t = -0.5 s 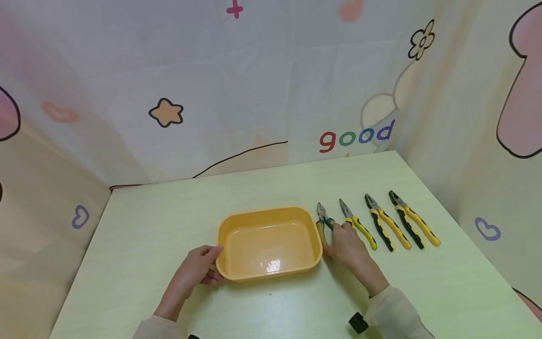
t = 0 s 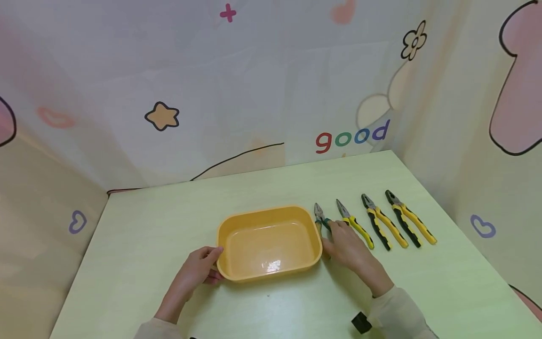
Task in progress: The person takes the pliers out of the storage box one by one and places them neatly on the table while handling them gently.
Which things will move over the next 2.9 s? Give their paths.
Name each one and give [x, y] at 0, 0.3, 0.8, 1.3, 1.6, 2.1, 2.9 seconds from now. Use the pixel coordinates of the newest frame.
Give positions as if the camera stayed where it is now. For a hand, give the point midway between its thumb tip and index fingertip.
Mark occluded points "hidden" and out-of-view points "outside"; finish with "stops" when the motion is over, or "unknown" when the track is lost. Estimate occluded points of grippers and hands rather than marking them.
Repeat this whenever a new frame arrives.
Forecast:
left hand: [229, 245] [229, 245] [220, 239] [208, 234] [203, 233] [198, 236] unknown

